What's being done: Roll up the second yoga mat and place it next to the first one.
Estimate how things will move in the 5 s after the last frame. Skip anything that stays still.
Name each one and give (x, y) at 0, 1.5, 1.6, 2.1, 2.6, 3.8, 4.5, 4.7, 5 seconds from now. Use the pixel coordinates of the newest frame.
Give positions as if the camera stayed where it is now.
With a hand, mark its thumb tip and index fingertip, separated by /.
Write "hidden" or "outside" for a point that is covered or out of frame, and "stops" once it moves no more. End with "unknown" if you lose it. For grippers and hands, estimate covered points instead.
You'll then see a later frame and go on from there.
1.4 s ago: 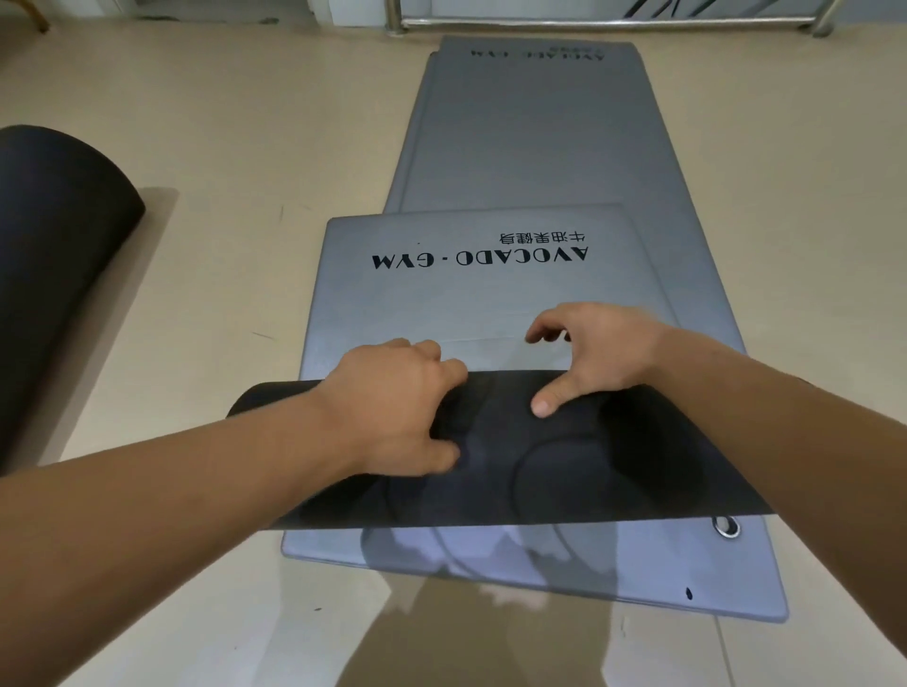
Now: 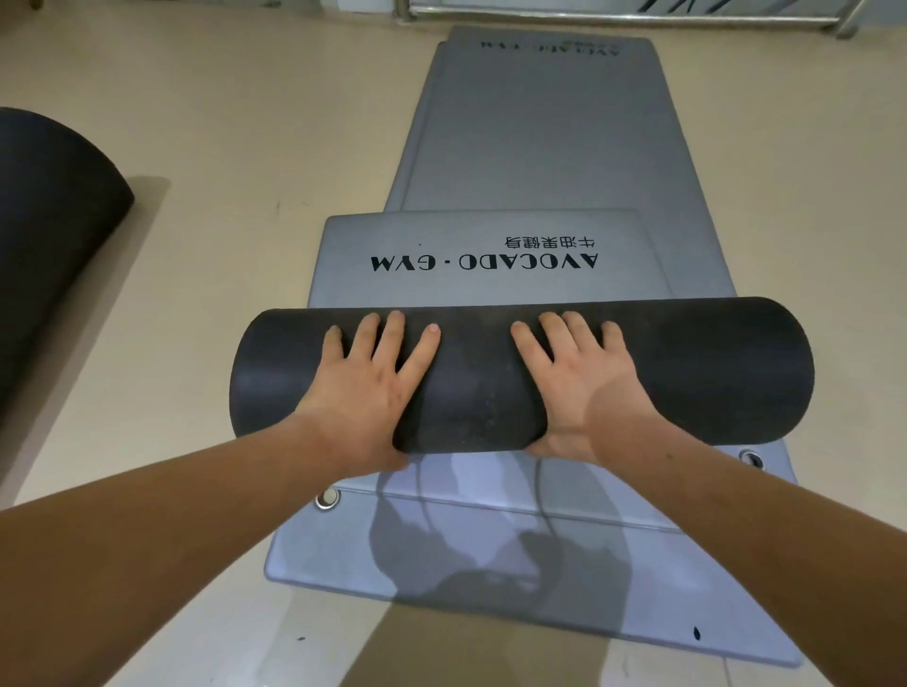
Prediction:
grey and black yoga mat: (510, 361) (458, 395) (456, 403) (431, 424) (385, 397) (365, 396) (355, 402) (350, 403) (329, 404)
left hand: (420, 446)/(429, 316) (363, 466)/(371, 376) (370, 477)/(378, 393) (352, 477)/(352, 393) (298, 473)/(312, 359) (308, 496)/(314, 482) (318, 546)/(276, 450) (323, 581)/(270, 448) (295, 575)/(271, 458)
right hand: (517, 446)/(520, 317) (462, 457)/(433, 335) (464, 451)/(430, 331) (403, 412)/(407, 343) (377, 388)/(436, 328) (333, 486)/(379, 385) (333, 499)/(383, 387) (326, 504)/(375, 387) (312, 499)/(386, 391)

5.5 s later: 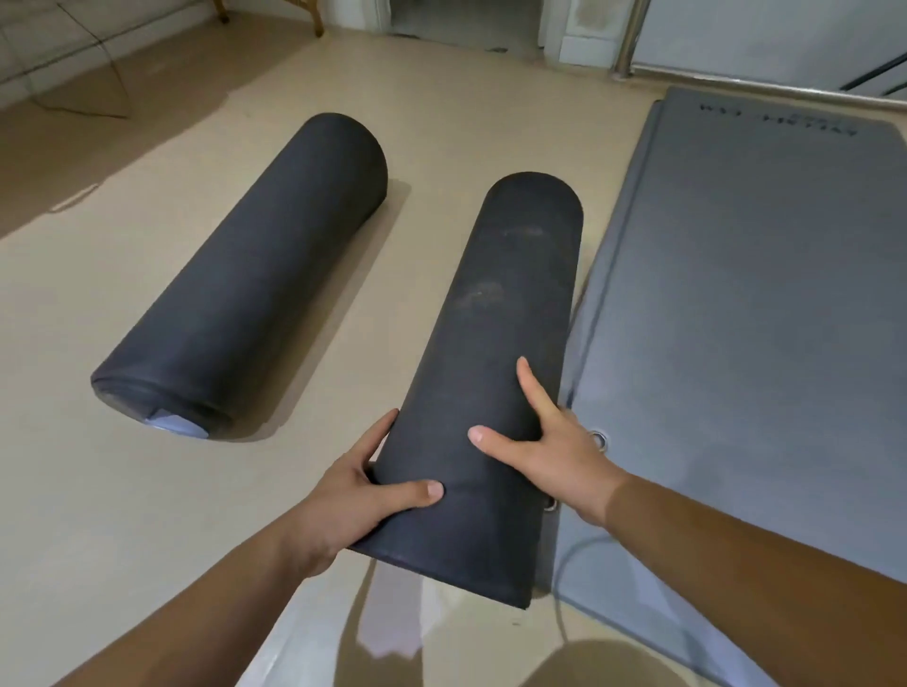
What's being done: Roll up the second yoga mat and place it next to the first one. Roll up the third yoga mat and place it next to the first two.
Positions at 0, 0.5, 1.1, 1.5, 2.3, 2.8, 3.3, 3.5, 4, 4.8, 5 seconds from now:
grey and black yoga mat: (485, 375) (442, 343) (410, 331) (399, 304) (397, 290) (401, 287) (392, 287) (375, 284) (371, 283) (369, 268) (369, 268)
left hand: (447, 489)/(407, 408) (376, 483)/(349, 404) (325, 474)/(279, 397) (314, 441)/(269, 371) (323, 419)/(296, 353) (341, 419)/(309, 355) (332, 413)/(297, 352) (319, 404)/(287, 352) (322, 399)/(295, 353) (410, 434)/(412, 406) (516, 475)/(521, 448)
right hand: (471, 428)/(518, 352) (363, 408)/(390, 352) (353, 412)/(404, 340) (320, 366)/(363, 305) (342, 351)/(357, 306) (332, 358)/(373, 304) (348, 356)/(373, 318) (354, 371)/(367, 334) (366, 376)/(377, 363) (427, 400)/(429, 410) (547, 437)/(557, 449)

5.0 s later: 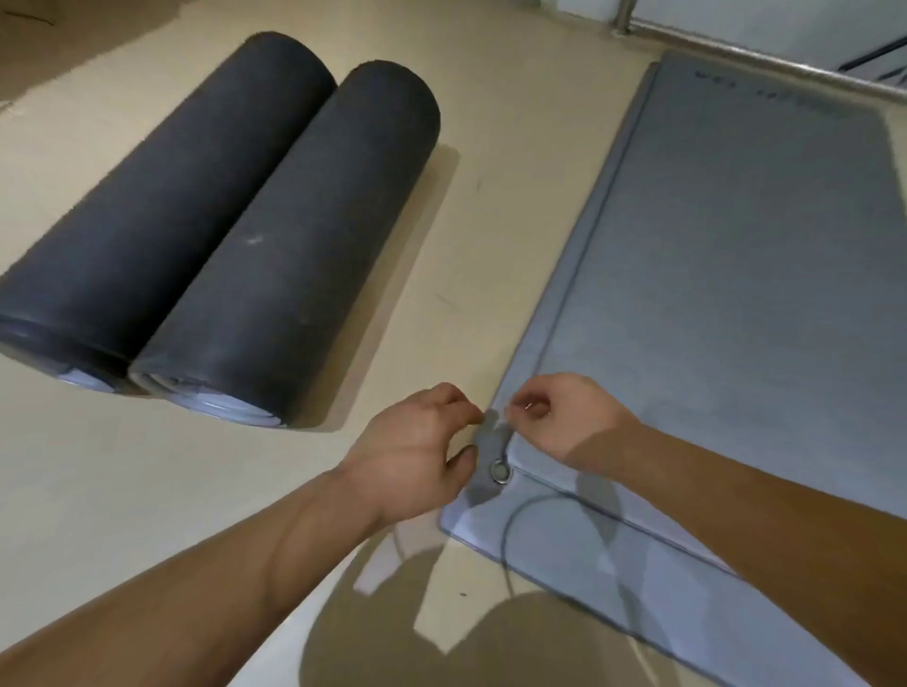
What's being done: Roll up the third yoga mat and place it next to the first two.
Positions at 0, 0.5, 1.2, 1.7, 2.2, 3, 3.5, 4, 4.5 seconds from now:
grey and black yoga mat: (737, 297) (737, 297) (743, 304) (736, 376) (711, 385) (694, 442) (658, 486) (670, 465) (660, 536)
left hand: (470, 449)/(477, 421) (614, 513)/(617, 471) (620, 467)/(640, 460) (682, 539)/(683, 571) (703, 622)/(783, 494) (707, 624)/(735, 563) (741, 553)/(755, 471) (694, 562)/(753, 444) (722, 618)/(748, 553)
right hand: (506, 410)/(515, 423) (772, 544)/(758, 547) (810, 553)/(798, 533) (896, 614)/outside (845, 472)/(852, 464) outside/(808, 569) (858, 602)/(797, 520) (809, 590)/(816, 485) outside/(823, 565)

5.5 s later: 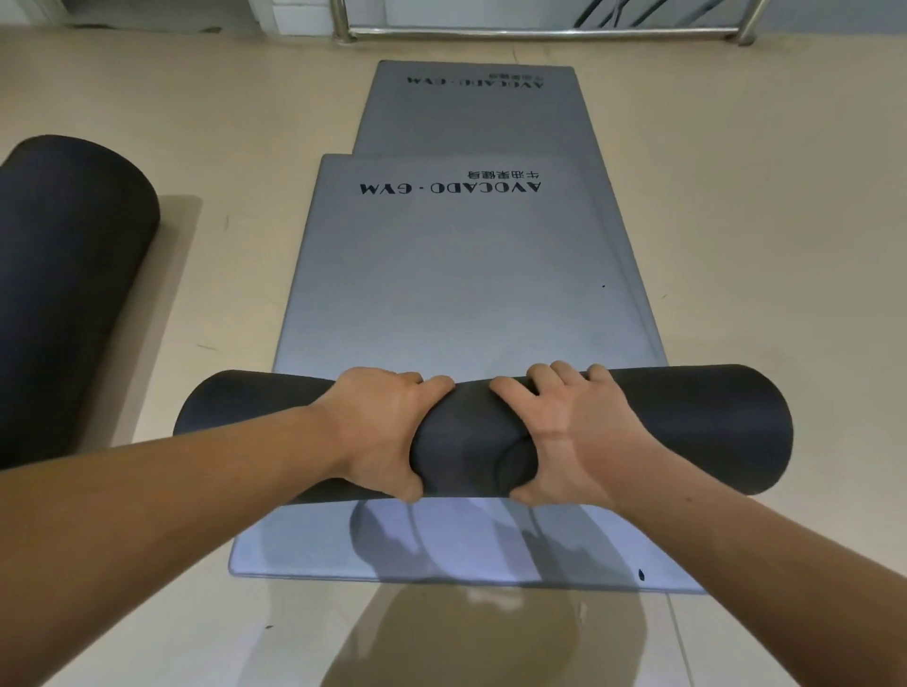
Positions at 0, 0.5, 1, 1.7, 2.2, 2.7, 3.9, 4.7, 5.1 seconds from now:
grey and black yoga mat: (479, 418) (470, 442) (467, 404) (460, 466) (447, 400) (446, 379) (434, 382) (412, 397) (388, 386)
left hand: (425, 492)/(450, 405) (404, 458)/(429, 370) (408, 488)/(433, 367) (388, 480)/(419, 411) (400, 494)/(417, 357) (393, 438)/(412, 326) (373, 443)/(380, 339) (348, 419)/(354, 328) (320, 438)/(333, 327)
right hand: (507, 491)/(500, 389) (485, 439)/(469, 370) (477, 480)/(484, 360) (468, 486)/(459, 403) (441, 363)/(469, 346) (460, 441)/(446, 325) (425, 434)/(423, 319) (411, 346)/(420, 304) (433, 343)/(459, 340)

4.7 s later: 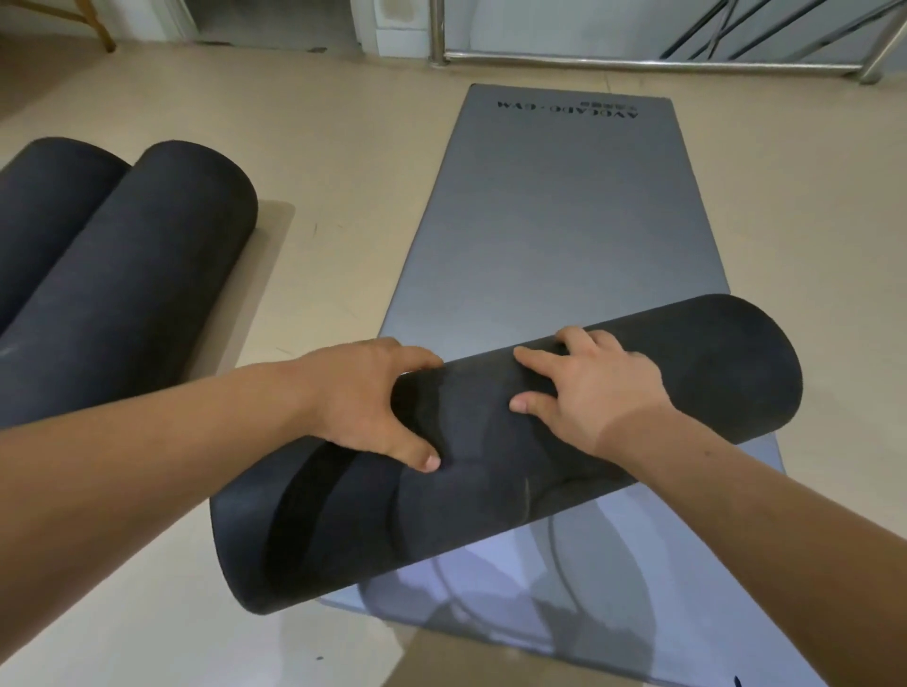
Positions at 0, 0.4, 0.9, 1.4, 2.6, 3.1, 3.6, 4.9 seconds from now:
grey and black yoga mat: (503, 442) (493, 429) (481, 433) (426, 408) (278, 377) (267, 366) (257, 352) (254, 343)
left hand: (440, 460)/(447, 360) (408, 476)/(425, 355) (396, 455)/(419, 346) (389, 457)/(362, 351) (240, 403)/(179, 373) (210, 392)/(182, 357) (200, 402)/(162, 349) (195, 398)/(182, 348)
right hand: (508, 388)/(516, 342) (537, 389)/(562, 389) (512, 407)/(564, 382) unknown

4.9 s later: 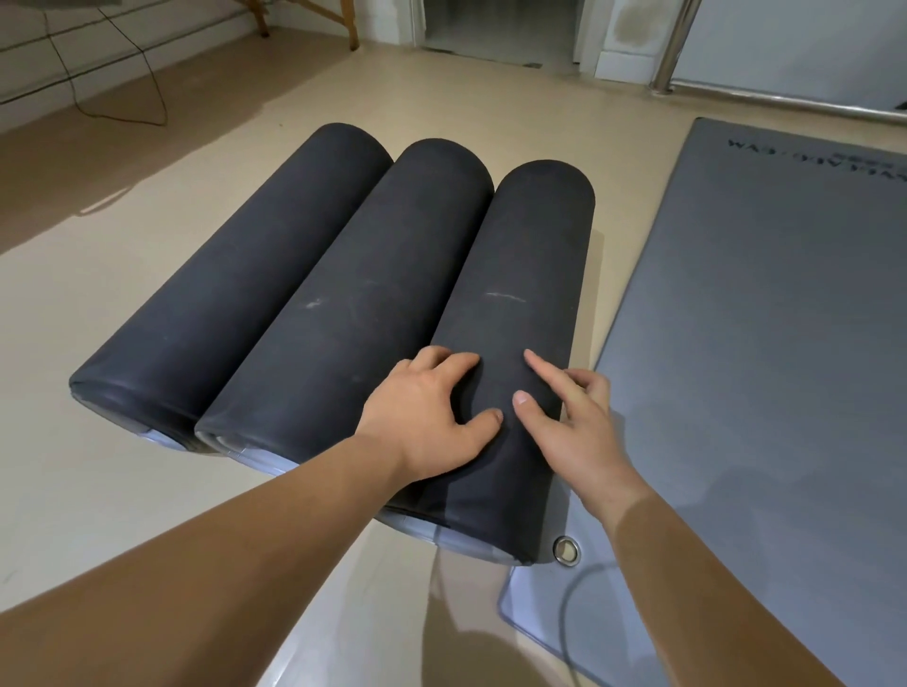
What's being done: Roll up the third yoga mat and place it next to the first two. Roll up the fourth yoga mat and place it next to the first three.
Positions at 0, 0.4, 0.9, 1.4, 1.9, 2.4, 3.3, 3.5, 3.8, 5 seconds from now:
grey and black yoga mat: (503, 351) (498, 350) (494, 351) (512, 334) stops
grey and black yoga mat: (772, 361) (772, 361) (772, 361) (772, 361) (772, 361) outside outside outside outside outside
left hand: (502, 406)/(478, 349) (516, 453)/(468, 347) (509, 446)/(463, 346) (616, 447)/(622, 415) outside/(749, 674) outside outside outside outside outside/(862, 583)
right hand: (515, 391)/(521, 355) (505, 387)/(535, 342) (525, 395)/(550, 358) (626, 452)/(625, 446) outside outside outside outside outside outside

